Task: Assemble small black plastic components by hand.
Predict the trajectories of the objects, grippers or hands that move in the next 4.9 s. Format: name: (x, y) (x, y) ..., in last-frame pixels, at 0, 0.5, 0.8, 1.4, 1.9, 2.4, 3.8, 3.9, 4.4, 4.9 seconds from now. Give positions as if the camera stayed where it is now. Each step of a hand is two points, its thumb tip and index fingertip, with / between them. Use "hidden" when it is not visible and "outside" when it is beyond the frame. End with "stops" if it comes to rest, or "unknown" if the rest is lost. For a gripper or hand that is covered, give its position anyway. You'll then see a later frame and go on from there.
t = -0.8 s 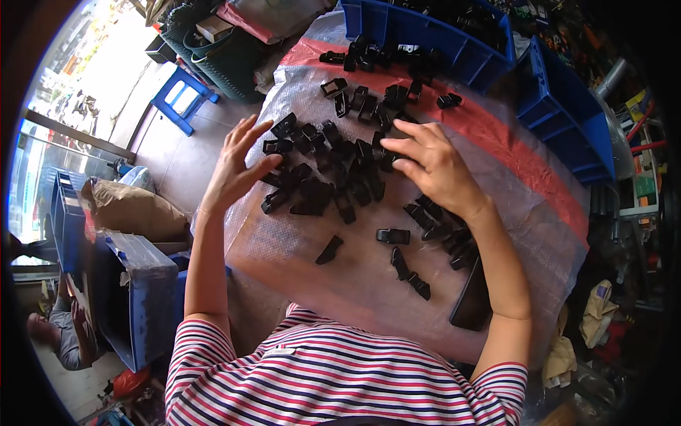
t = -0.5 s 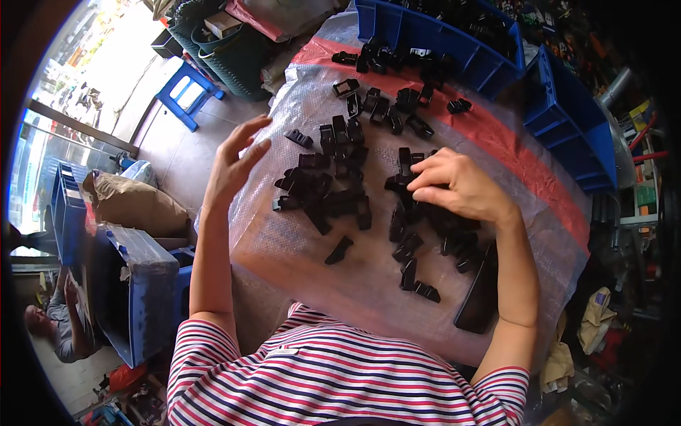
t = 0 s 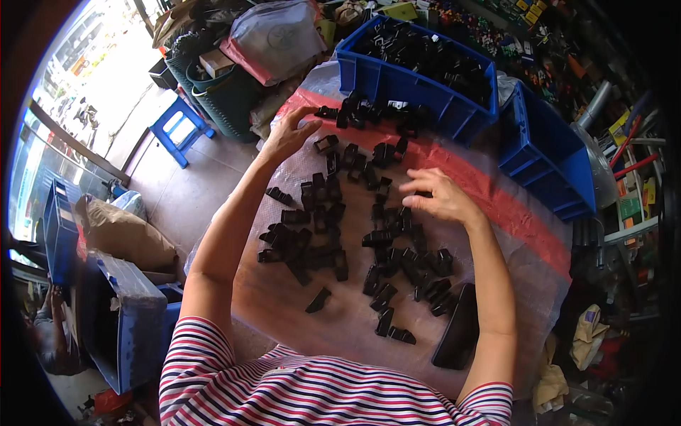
pile of black plastic components: (356, 218) (358, 206) (358, 215) (376, 227) (358, 228) (358, 228) (358, 228) (358, 228) (358, 228) (362, 224)
black plastic buckle frame: (318, 300) (318, 300) (318, 300) (318, 300) (318, 300) (318, 300) (328, 312) (326, 306) (353, 299) (335, 306)
black plastic clip: (401, 334) (401, 334) (401, 334) (401, 334) (401, 334) (414, 326) (371, 361) (372, 360) (398, 345) hidden
left hand: (320, 121)/(315, 107) (360, 134)/(368, 124) (373, 91)/(374, 90) (326, 245)/(344, 204) (374, 372)/(387, 370) (375, 363)/(392, 360) (318, 308)/(325, 292) (318, 304)/(322, 287) (347, 312)/(360, 302) (317, 305)/(326, 297)
right hand: (409, 196)/(407, 178) (415, 149)/(416, 144) (423, 122)/(423, 123) (444, 231)/(443, 206) (467, 327)/(472, 310) (418, 327)/(425, 313) (374, 368)/(384, 354) (376, 368)/(387, 355) (397, 354)/(413, 340) (423, 266)/(432, 256)

